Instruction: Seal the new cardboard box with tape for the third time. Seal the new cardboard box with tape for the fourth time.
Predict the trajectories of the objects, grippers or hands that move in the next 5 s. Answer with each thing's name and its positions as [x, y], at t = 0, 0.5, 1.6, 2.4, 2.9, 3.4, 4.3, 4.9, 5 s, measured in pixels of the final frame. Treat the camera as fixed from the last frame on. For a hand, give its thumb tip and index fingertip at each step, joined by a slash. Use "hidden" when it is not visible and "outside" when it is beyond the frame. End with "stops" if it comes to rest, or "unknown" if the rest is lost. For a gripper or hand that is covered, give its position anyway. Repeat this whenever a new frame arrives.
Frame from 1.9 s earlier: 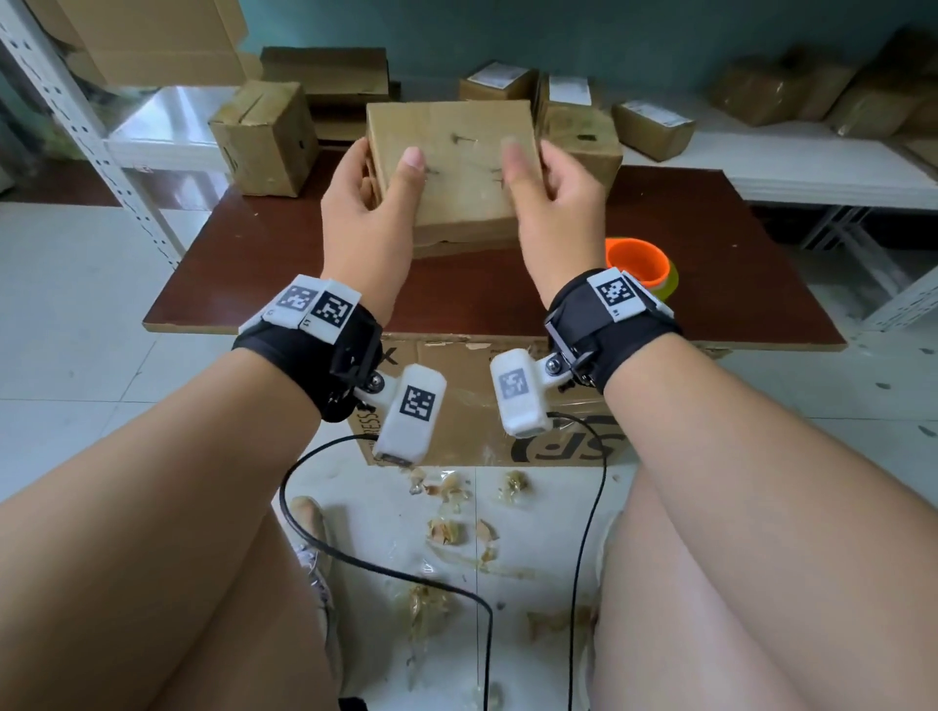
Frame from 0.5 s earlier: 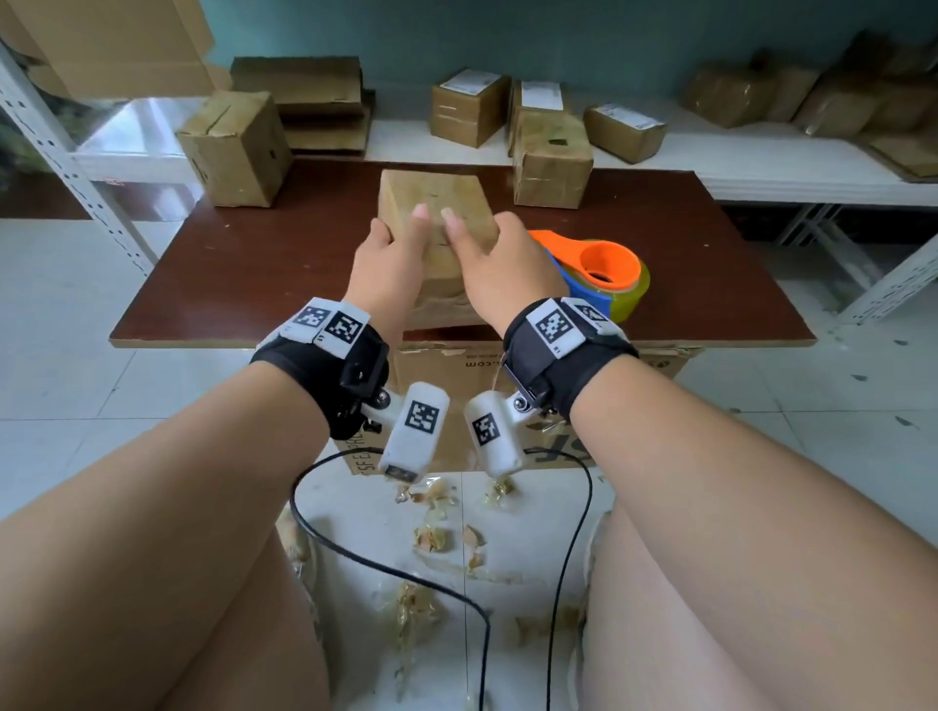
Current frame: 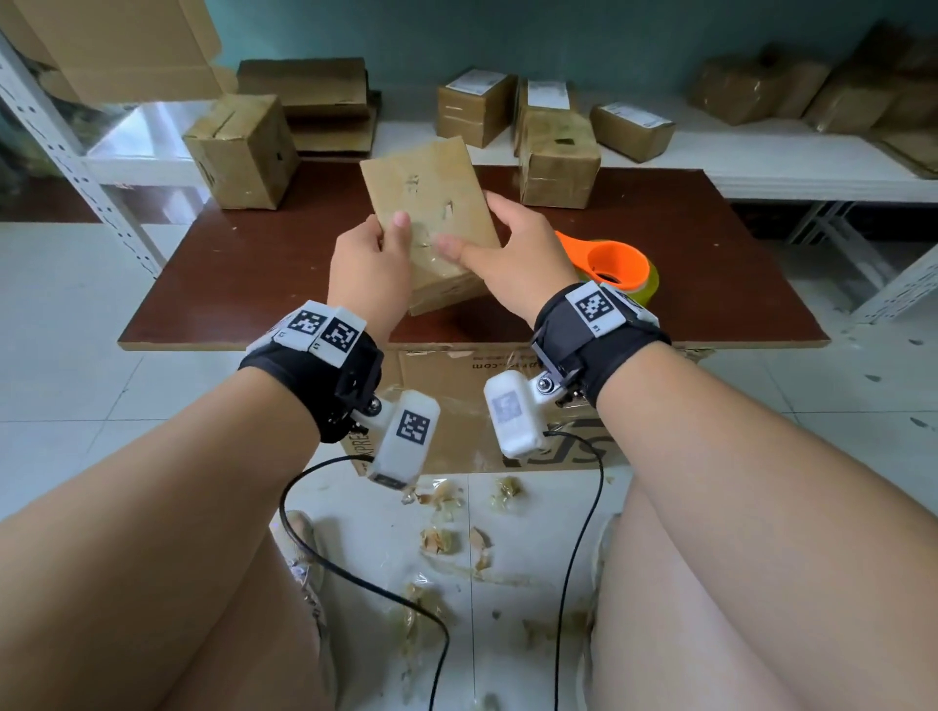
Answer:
small brown cardboard box: [431, 223] [423, 252] [380, 303] stops
blue and orange tape dispenser: [611, 268] [611, 268] [587, 265] [499, 214] [473, 221] [480, 266] [454, 301] [468, 288] [469, 285]
left hand: [398, 210]/[414, 242] [395, 213]/[405, 262] [459, 264]/[471, 277] [423, 171]/[492, 204] [405, 190]/[462, 223] [402, 210]/[426, 214] [414, 241]/[416, 249] [405, 216]/[411, 222] [405, 216]/[410, 224]
right hand: [438, 234]/[456, 206] [452, 221]/[469, 228] [544, 296]/[588, 306] [525, 204]/[487, 205] [506, 171]/[455, 240] [480, 216]/[489, 294] [455, 285]/[535, 325] [462, 278]/[544, 302] [464, 279]/[543, 301]

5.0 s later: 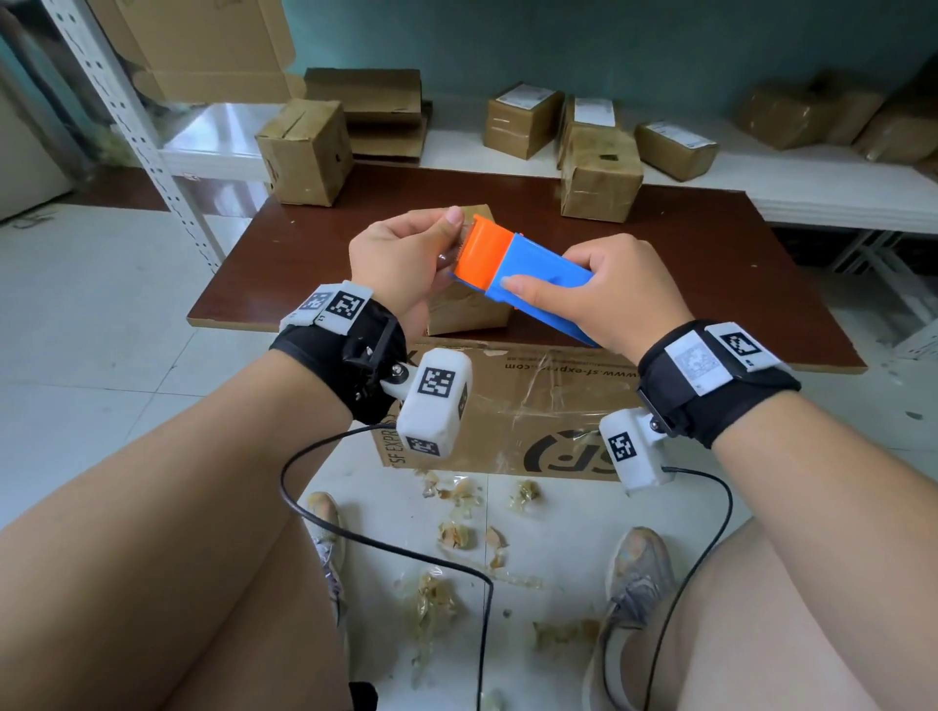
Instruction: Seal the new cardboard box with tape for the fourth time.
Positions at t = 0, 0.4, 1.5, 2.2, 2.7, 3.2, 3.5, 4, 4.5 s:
blue and orange tape dispenser: [523, 280] [529, 286] [574, 283] [537, 245] [534, 250] [539, 293] [545, 299] [575, 305] [614, 314]
left hand: [457, 219]/[461, 225] [448, 212]/[455, 224] [448, 182]/[449, 193] [509, 188]/[440, 175] [479, 178]/[436, 177] [428, 205]/[428, 212] [424, 214]/[427, 221] [411, 216]/[415, 220] [370, 194]/[373, 198]
right hand: [511, 278]/[581, 306] [522, 290]/[596, 313] [583, 251]/[581, 301] [541, 227]/[524, 239] [570, 193]/[529, 231] [527, 272]/[581, 318] [519, 300]/[595, 325] [547, 306]/[633, 328] [588, 317]/[677, 330]

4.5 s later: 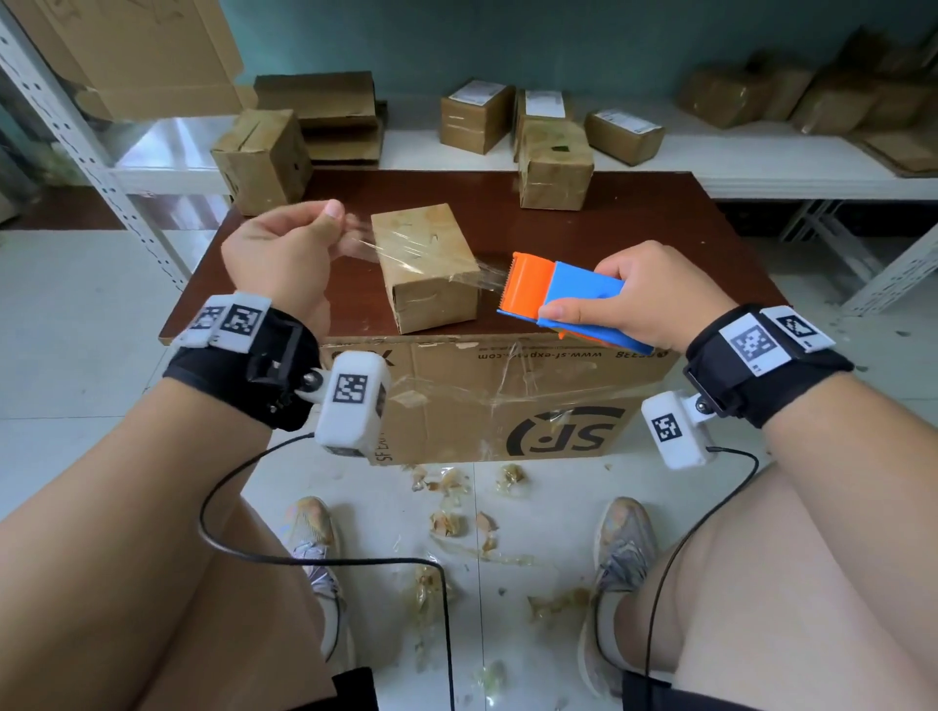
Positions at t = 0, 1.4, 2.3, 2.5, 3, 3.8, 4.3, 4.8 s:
blue and orange tape dispenser: [569, 301] [544, 240] [577, 257] stops
strip of clear tape: [425, 259] [423, 270] [394, 261] [390, 255] [398, 242] [418, 169] [451, 228] [444, 223]
left hand: [333, 205]/[336, 209] [399, 187]/[407, 195] [309, 153]/[322, 160] [294, 162]/[305, 172] [315, 180]/[295, 157] [442, 230]/[437, 240] [444, 246]/[440, 256] [430, 248]/[426, 263]
right hand: [547, 305]/[630, 310] [523, 236]/[539, 204] [444, 324]/[452, 322] [459, 316]/[465, 319] [475, 298]/[481, 307] [449, 255]/[459, 264] [462, 230]/[458, 231] [448, 269]/[453, 249]

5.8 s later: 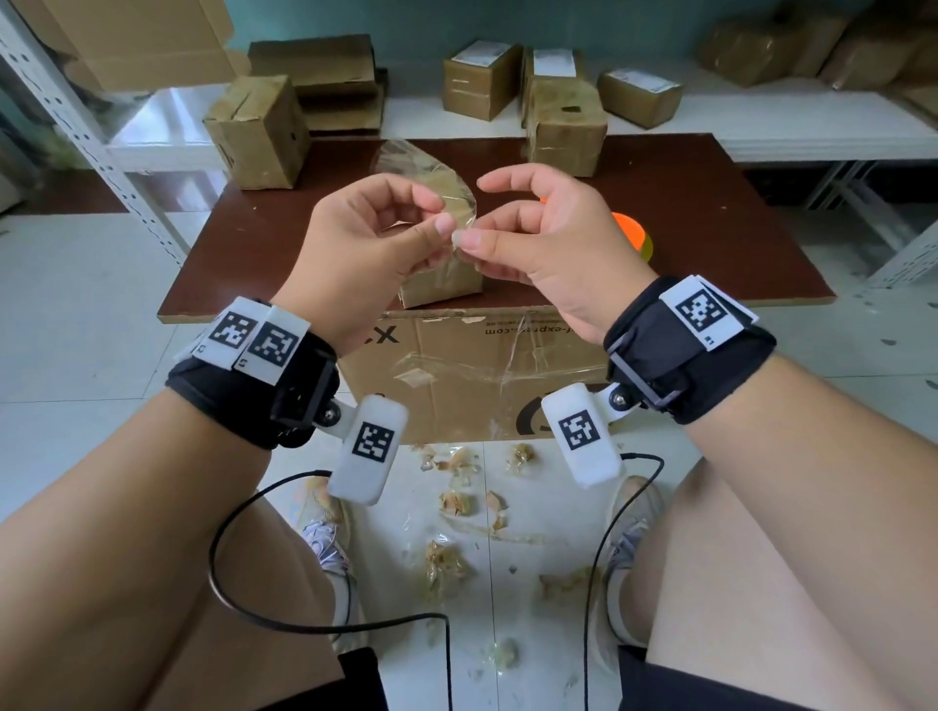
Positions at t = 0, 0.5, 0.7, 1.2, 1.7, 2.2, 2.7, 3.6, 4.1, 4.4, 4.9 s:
blue and orange tape dispenser: [630, 235] [630, 235] [630, 235] [630, 235] [630, 235] [630, 235] [630, 235] [502, 175] [493, 222] [467, 236] [466, 241]
strip of clear tape: [440, 191] [491, 226] [491, 225] [467, 230] [472, 256] [455, 307] hidden hidden hidden hidden hidden
left hand: [454, 222]/[437, 212] [420, 217]/[427, 199] [418, 209]/[414, 213] [450, 224]/[458, 232] [450, 247]/[454, 263] [461, 299]/[436, 317] [459, 340]/[446, 361] [414, 147]/[501, 183] [430, 165]/[469, 232] [390, 130]/[465, 186] [404, 208]/[418, 211]
right hand: [464, 245]/[483, 198] [505, 227]/[526, 185] [513, 224]/[533, 182] [473, 238]/[496, 205] [485, 254]/[505, 212] [465, 301]/[456, 305] [479, 303]/[491, 282] [566, 166]/[520, 167] [531, 132]/[465, 206] [477, 165]/[464, 246] [447, 262]/[518, 280]

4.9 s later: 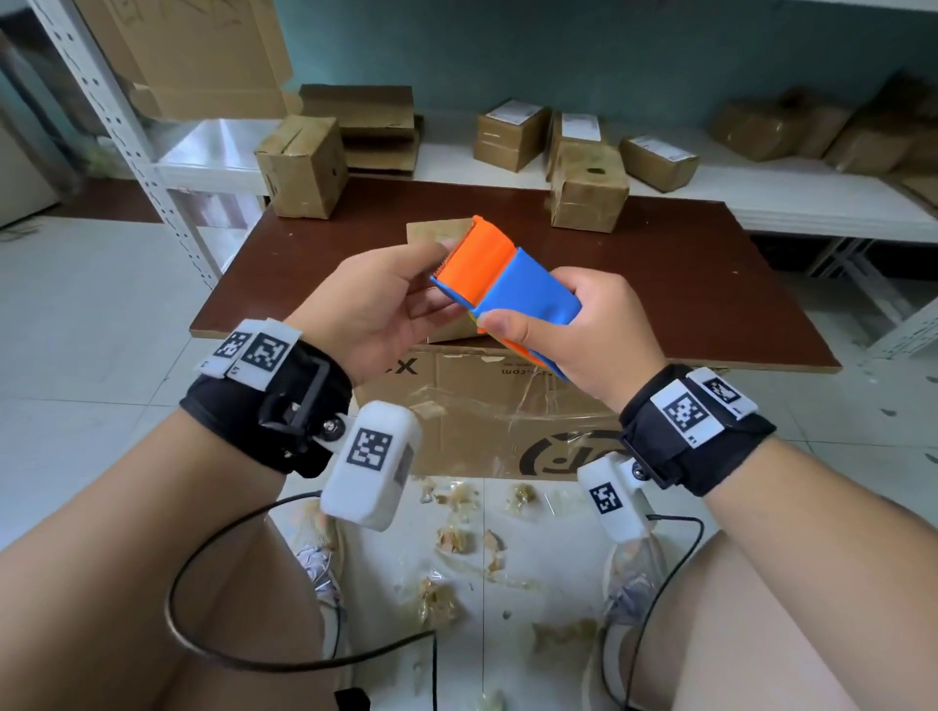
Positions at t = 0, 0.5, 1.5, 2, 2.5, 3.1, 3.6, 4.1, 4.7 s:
blue and orange tape dispenser: [509, 293] [504, 306] [594, 316] [638, 317] [615, 274] [603, 279] [634, 280] stops
strip of clear tape: hidden hidden [440, 263] [464, 245] [536, 237] [545, 317] [506, 270] [441, 241] [440, 216]
left hand: [447, 256]/[461, 260] [469, 256]/[475, 264] [333, 204]/[338, 208] [331, 183]/[340, 191] [488, 199]/[466, 205] [509, 245]/[489, 252] [448, 197]/[438, 211] [312, 163]/[313, 178] [318, 207]/[307, 205]
right hand: [490, 311]/[549, 330] [483, 325]/[566, 338] [574, 343]/[641, 338] [605, 331]/[682, 344] [597, 280]/[660, 293] [582, 281]/[636, 285] [475, 322]/[476, 286] [547, 299]/[557, 306] [563, 211]/[563, 218]

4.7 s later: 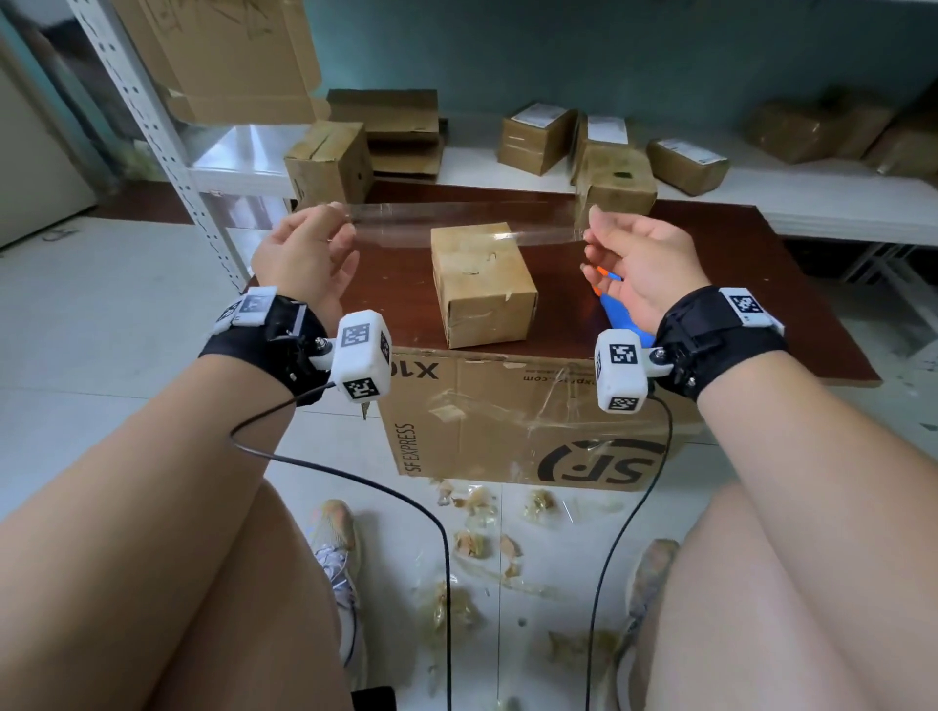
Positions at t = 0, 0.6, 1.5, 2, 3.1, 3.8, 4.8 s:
small brown cardboard box: [484, 283] [484, 283] [484, 283] [484, 283] [457, 288] [490, 232] [496, 220]
strip of clear tape: [466, 223] [474, 238] [479, 257] [465, 259] [458, 265] [491, 210] [500, 211]
left hand: [346, 214]/[336, 212] [361, 244]/[359, 247] [374, 255]/[369, 264] [367, 268]/[369, 280] [400, 299]/[407, 297] [428, 255]/[435, 257] [428, 190]/[446, 257]
right hand: [590, 218]/[590, 225] [573, 217]/[574, 226] [588, 237]/[576, 249] [557, 263]/[551, 279] [507, 315]/[523, 313] [569, 250]/[552, 274] [550, 214]/[575, 219]

